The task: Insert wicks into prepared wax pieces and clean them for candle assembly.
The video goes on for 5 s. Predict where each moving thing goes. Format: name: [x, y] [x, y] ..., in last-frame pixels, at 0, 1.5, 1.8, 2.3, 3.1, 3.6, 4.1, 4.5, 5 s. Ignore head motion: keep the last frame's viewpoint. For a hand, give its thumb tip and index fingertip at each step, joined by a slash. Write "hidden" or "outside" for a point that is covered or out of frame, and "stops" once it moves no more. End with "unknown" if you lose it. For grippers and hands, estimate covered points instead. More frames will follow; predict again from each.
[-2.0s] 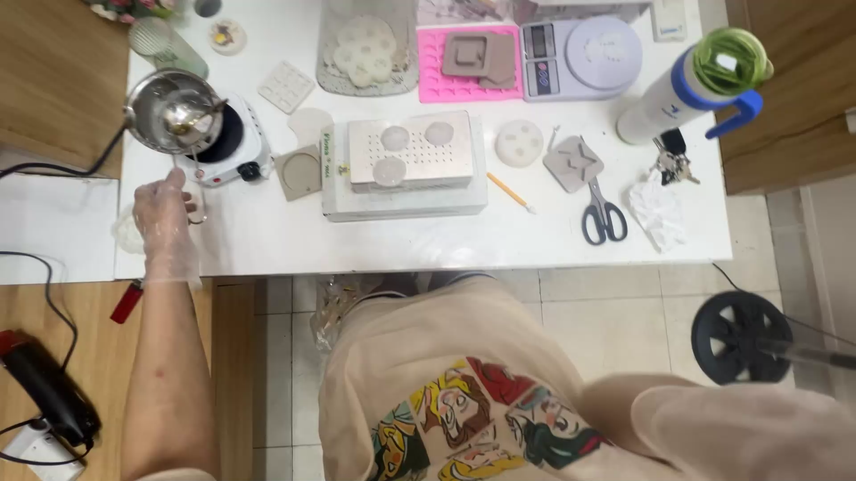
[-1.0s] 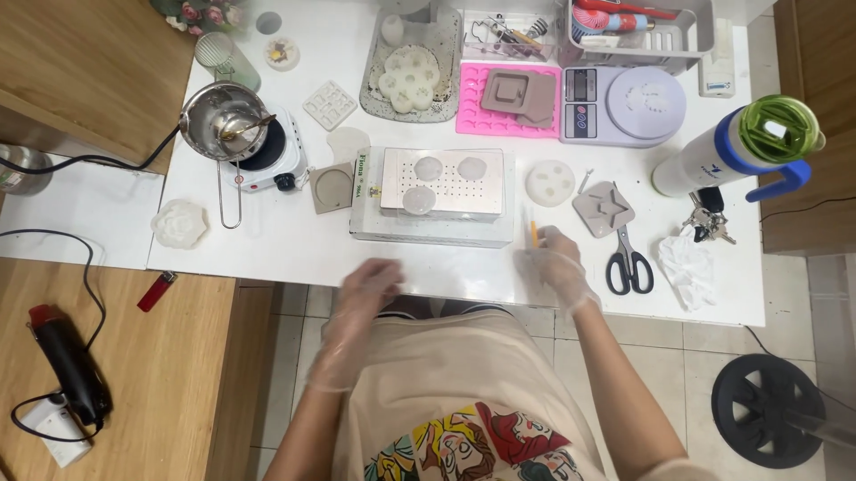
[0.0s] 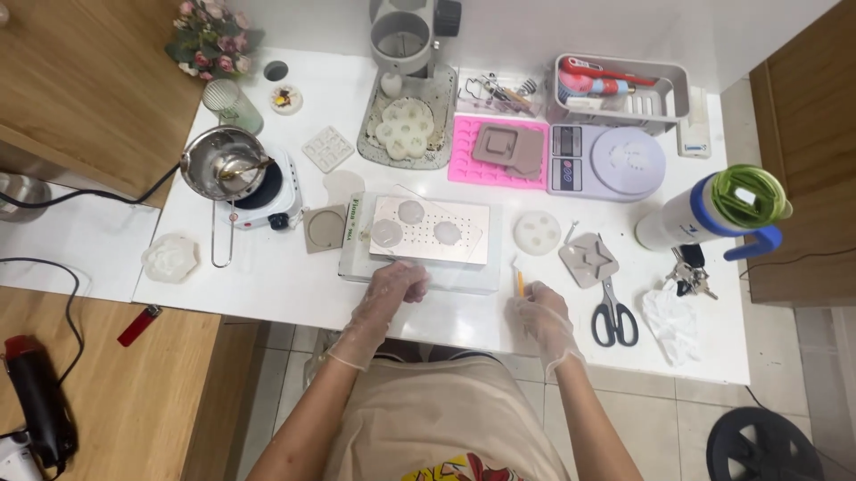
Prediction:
orange double-ended sculpting tool: [520, 287] [508, 270] stops
wooden-handled needle awl: hidden [550, 134] [503, 237] [513, 251] [571, 281] [554, 281] [550, 282] [562, 281] [635, 268]
clear plastic sheet with three wax pieces: [419, 235] [408, 218] [397, 223] [392, 212] [349, 248] [353, 284] [347, 284] [349, 272] [389, 271]
left hand: [422, 268]/[422, 283] [426, 263]/[425, 285] [410, 263]/[413, 274] [404, 254]/[418, 257] [353, 323]/[382, 323] [341, 321]/[373, 332] [336, 329]/[372, 341] [347, 326]/[376, 335] [389, 339]/[403, 339]
right hand: [519, 302]/[521, 298] [543, 141]/[546, 114] [506, 248]/[502, 232] [517, 262]/[510, 243] [642, 281]/[580, 288] [614, 259]/[567, 277] [604, 264]/[562, 276] [626, 259]/[577, 277] [723, 263]/[648, 277]

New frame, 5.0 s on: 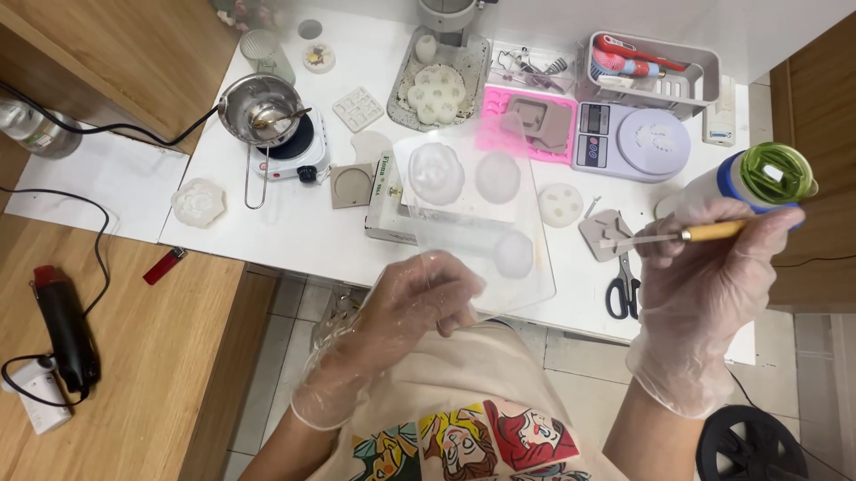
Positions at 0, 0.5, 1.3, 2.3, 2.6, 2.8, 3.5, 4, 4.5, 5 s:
orange double-ended sculpting tool: [537, 257] [537, 257] [537, 257] [555, 256] [526, 294] [500, 287] [553, 228] [553, 224] [545, 231] [540, 234]
wooden-handled needle awl: [701, 232] [701, 226] [679, 267] [567, 261] [550, 294] [538, 292] [595, 247] [580, 243] [567, 246] [558, 249]
clear plastic sheet with three wax pieces: [473, 218] [490, 227] [534, 241] [450, 196] [459, 198] stops
left hand: [464, 285]/[472, 290] [475, 299]/[483, 303] [500, 322]/[506, 314] [479, 241]/[477, 248] [504, 266]/[507, 279] [485, 249]/[494, 256] [472, 269]/[476, 233] [500, 253]/[488, 198] [493, 251]/[485, 174] [492, 249]/[485, 175]
right hand: [790, 227]/[715, 240] [729, 219]/[701, 231] [656, 259]/[621, 250] [553, 269]/[550, 278] [535, 302]/[525, 310] [511, 301]/[496, 309] [582, 224]/[568, 232] [554, 220]/[551, 218] [541, 219]/[538, 225] [535, 222]/[532, 227]

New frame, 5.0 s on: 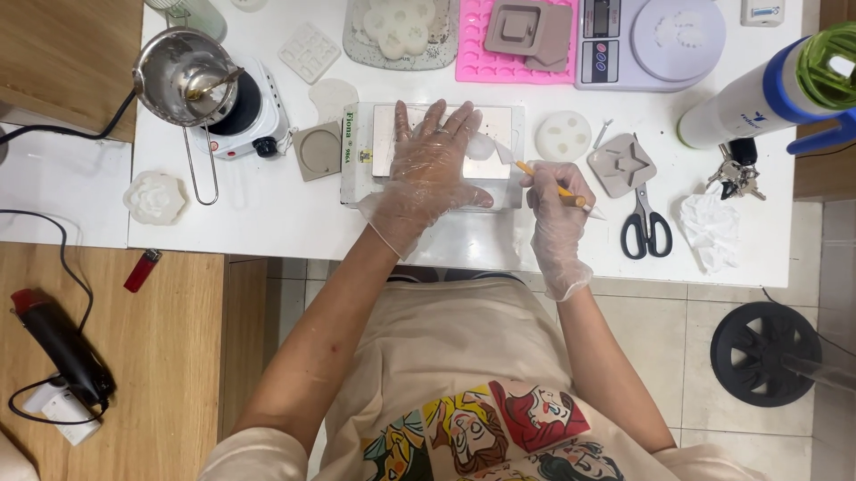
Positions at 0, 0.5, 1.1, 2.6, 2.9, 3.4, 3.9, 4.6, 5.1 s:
orange double-ended sculpting tool: [547, 183] [548, 185] [549, 192] [535, 190] [528, 196] [529, 194] [582, 188] [536, 206] [531, 207]
wooden-handled needle awl: [570, 202] [567, 202] [567, 205] [545, 208] [523, 213] [534, 212] [578, 206] [569, 209] [557, 112]
right hand: [539, 170]/[536, 176] [539, 171]/[536, 177] [538, 174]/[534, 182] [529, 173]/[523, 180] [519, 177]/[516, 181] [521, 180]/[514, 184] [566, 166]/[566, 169] [558, 224]/[559, 179] [560, 87]/[548, 113]

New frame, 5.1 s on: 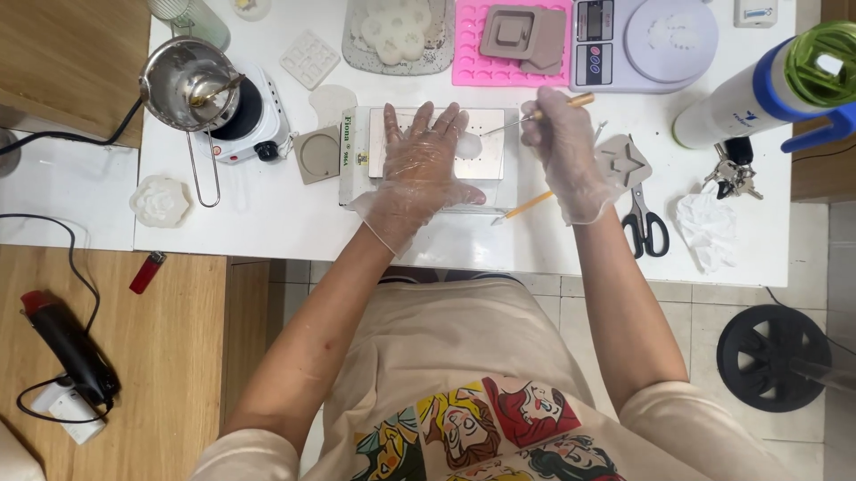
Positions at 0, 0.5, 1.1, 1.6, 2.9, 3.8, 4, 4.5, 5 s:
wooden-handled needle awl: [548, 111] [538, 111] [539, 111] [540, 117] [537, 119] [534, 116] [535, 120] [535, 129] [532, 120]
right hand: [551, 86]/[540, 112] [538, 89]/[528, 105] [538, 89]/[529, 109] [537, 95]/[530, 116] [536, 98]/[525, 120] [539, 93]/[521, 117] [539, 96]/[523, 118] [534, 107]/[524, 122] [534, 95]/[520, 119]

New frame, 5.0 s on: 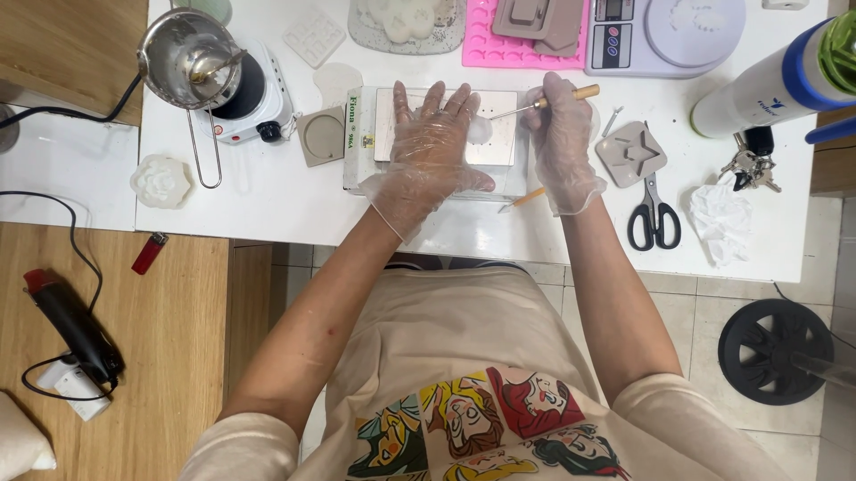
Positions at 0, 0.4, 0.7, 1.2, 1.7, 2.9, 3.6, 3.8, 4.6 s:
wooden-handled needle awl: [551, 102] [578, 109] [618, 134] [538, 167] [522, 97] [501, 74] stops
left hand: [495, 196]/[470, 96] [492, 199]/[469, 97] [446, 197]/[428, 75] [424, 202]/[404, 96] [429, 199]/[410, 99] [423, 198]/[416, 100] stops
right hand: [555, 75]/[538, 101] [587, 80]/[576, 104] [662, 112]/[614, 137] [550, 168]/[545, 161] [534, 94]/[531, 90] [507, 59]/[511, 65] stops

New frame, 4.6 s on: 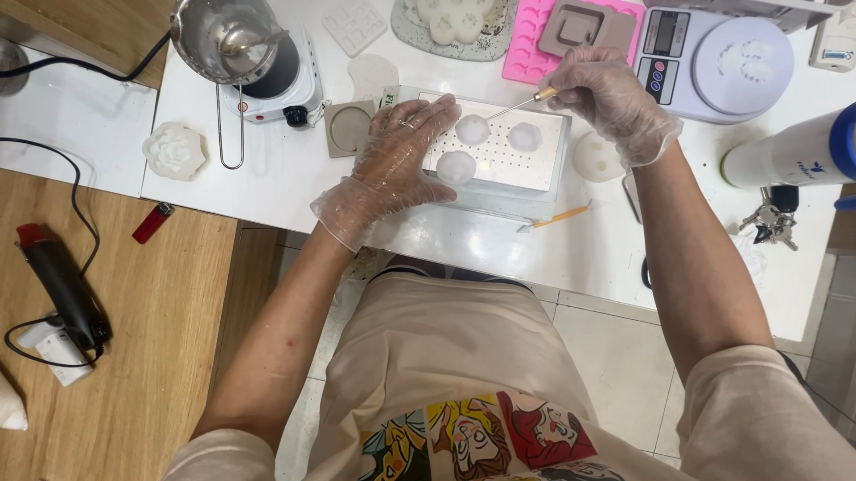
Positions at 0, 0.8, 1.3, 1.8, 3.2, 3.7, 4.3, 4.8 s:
right hand: [555, 77]/[563, 85] [555, 84]/[562, 91] [552, 85]/[558, 90] [549, 81]/[553, 89] [553, 91]/[555, 97] [549, 93]/[547, 98] stops

